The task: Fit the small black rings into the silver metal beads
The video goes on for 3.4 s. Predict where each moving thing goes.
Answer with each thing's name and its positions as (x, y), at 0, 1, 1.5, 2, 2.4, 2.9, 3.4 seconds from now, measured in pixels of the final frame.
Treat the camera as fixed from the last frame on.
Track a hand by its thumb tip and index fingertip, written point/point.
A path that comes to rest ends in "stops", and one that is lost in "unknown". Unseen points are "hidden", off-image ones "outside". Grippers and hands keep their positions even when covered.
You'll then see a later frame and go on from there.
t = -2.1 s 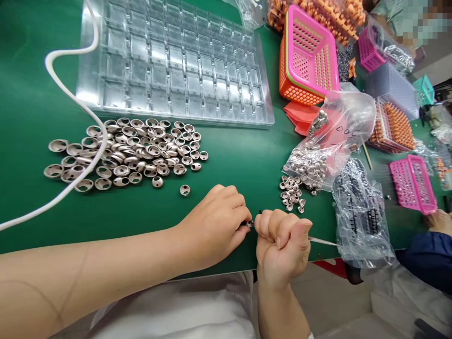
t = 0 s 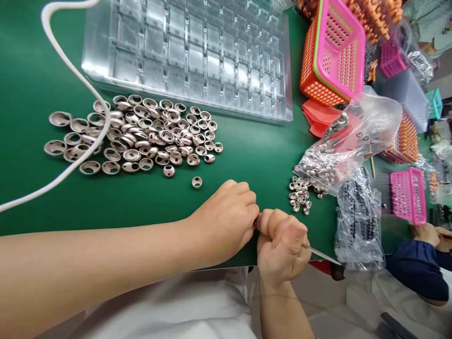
metal tweezers: (309, 249) (316, 246) (323, 234) (333, 253) (302, 258) (303, 265) (303, 266)
silver metal bead: (255, 224) (255, 221) (257, 221) (276, 233) (273, 237) (276, 242) (277, 247)
left hand: (253, 217)/(247, 226) (252, 219)/(250, 225) (252, 220)/(253, 222) (280, 243)/(272, 233) (279, 247)/(273, 238) (276, 252)/(278, 245) (276, 253)/(287, 251)
right hand: (299, 224)/(277, 247) (304, 222)/(283, 246) (322, 218)/(295, 241) (318, 242)/(310, 226) (277, 242)/(279, 239) (276, 245)/(279, 245) (275, 248)/(278, 246)

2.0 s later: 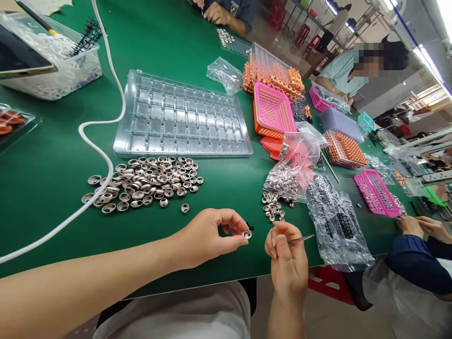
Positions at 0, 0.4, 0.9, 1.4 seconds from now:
metal tweezers: (292, 241) (273, 253) (274, 259) (274, 260)
silver metal bead: (247, 234) (247, 240) (249, 244) (250, 246)
left hand: (249, 240)/(246, 237) (249, 243)/(248, 241) (247, 248)/(250, 245) (247, 248)/(254, 245)
right hand: (280, 235)/(275, 225) (254, 246)/(252, 240) (254, 250)/(253, 245) (253, 252)/(252, 247)

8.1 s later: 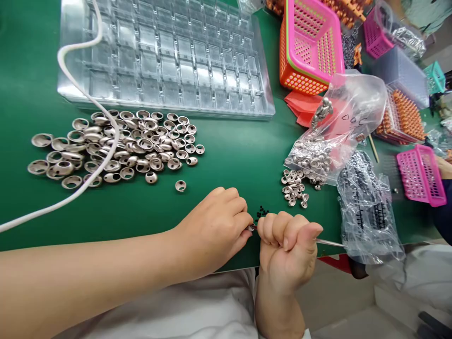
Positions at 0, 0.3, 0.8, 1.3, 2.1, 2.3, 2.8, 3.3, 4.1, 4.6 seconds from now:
metal tweezers: (316, 241) (317, 240) (311, 244) (307, 248) (319, 251) (318, 249) (313, 247) (308, 257) (325, 266) (305, 262)
silver metal bead: (252, 227) (252, 228) (251, 229) (252, 229) (251, 227) (251, 227) (251, 228) (251, 227) (267, 240) (271, 241)
left hand: (249, 226)/(247, 228) (249, 226)/(247, 228) (250, 225)/(245, 230) (252, 222)/(244, 231) (248, 227)/(247, 228) (248, 227)/(247, 228) (248, 226)/(247, 229) (250, 224)/(246, 230) (267, 248)/(265, 239) (282, 251)/(267, 254)
right hand: (318, 225)/(288, 250) (316, 223)/(288, 248) (301, 221)/(280, 249) (293, 220)/(275, 253) (317, 228)/(290, 255) (312, 226)/(287, 254) (303, 224)/(283, 252) (289, 229)/(275, 259) (294, 241)/(294, 234) (268, 243)/(270, 238)

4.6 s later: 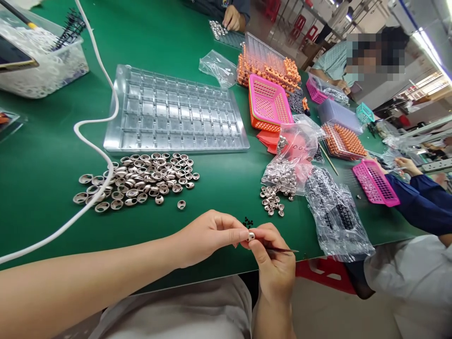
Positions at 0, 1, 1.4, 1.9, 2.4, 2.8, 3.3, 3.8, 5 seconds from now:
metal tweezers: (277, 250) (267, 250) (264, 246) (277, 253) (297, 237) (301, 237) (306, 243) (302, 242) (301, 240)
silver metal bead: (251, 236) (243, 229) (244, 229) hidden hidden hidden hidden hidden hidden
handful of silver beads: (270, 200) (270, 200) (270, 200) (270, 200) (270, 200) (270, 200) (262, 194) (254, 188) (246, 196)
left hand: (255, 236)/(248, 246) (248, 223)/(239, 240) (250, 224)/(239, 238) (192, 182)/(195, 182) (210, 215)/(217, 208) (245, 211)/(255, 206) (278, 216)/(283, 214) (251, 208)/(262, 205) (228, 214)/(231, 214)
right hand: (251, 241)/(250, 235) (244, 238)/(245, 230) (244, 238)/(245, 230) (263, 241)/(257, 236) (287, 232)/(284, 221) (303, 230)/(296, 222) (306, 234)/(297, 230) (301, 233)/(294, 230) (299, 231)/(293, 226)

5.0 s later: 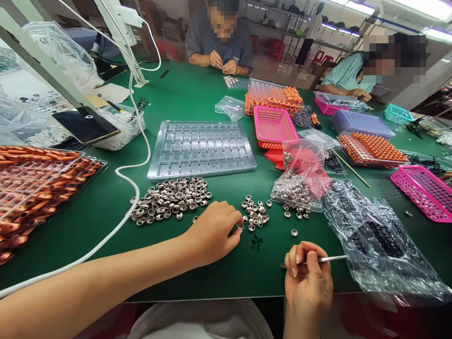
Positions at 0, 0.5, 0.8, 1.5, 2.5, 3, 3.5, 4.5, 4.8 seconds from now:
metal tweezers: (314, 261) (303, 244) (291, 266) (297, 251) (292, 244) (293, 244) (291, 245) (291, 248) (292, 249)
silver metal bead: (239, 227) (242, 250) (242, 251) (243, 248) stops
left hand: (237, 230)/(240, 231) (241, 255)/(237, 251) (240, 251)/(239, 254) (241, 246)/(243, 250) stops
right hand: (312, 251)/(305, 245) (300, 248)/(328, 231) (299, 252)/(293, 229) (280, 245)/(277, 236) (276, 241)/(276, 239) (276, 243)/(277, 239) stops

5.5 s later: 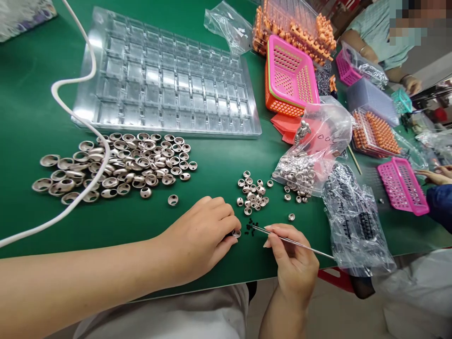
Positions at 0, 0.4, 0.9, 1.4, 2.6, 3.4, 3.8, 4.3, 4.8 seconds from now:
metal tweezers: (294, 242) (295, 243) (294, 245) (294, 245) (282, 256) (282, 257) (282, 260) stops
right hand: (271, 236)/(274, 231) (273, 237)/(275, 232) (272, 238)/(274, 234) (271, 238)/(273, 235) (256, 247)/(257, 242) (255, 247)/(256, 242) stops

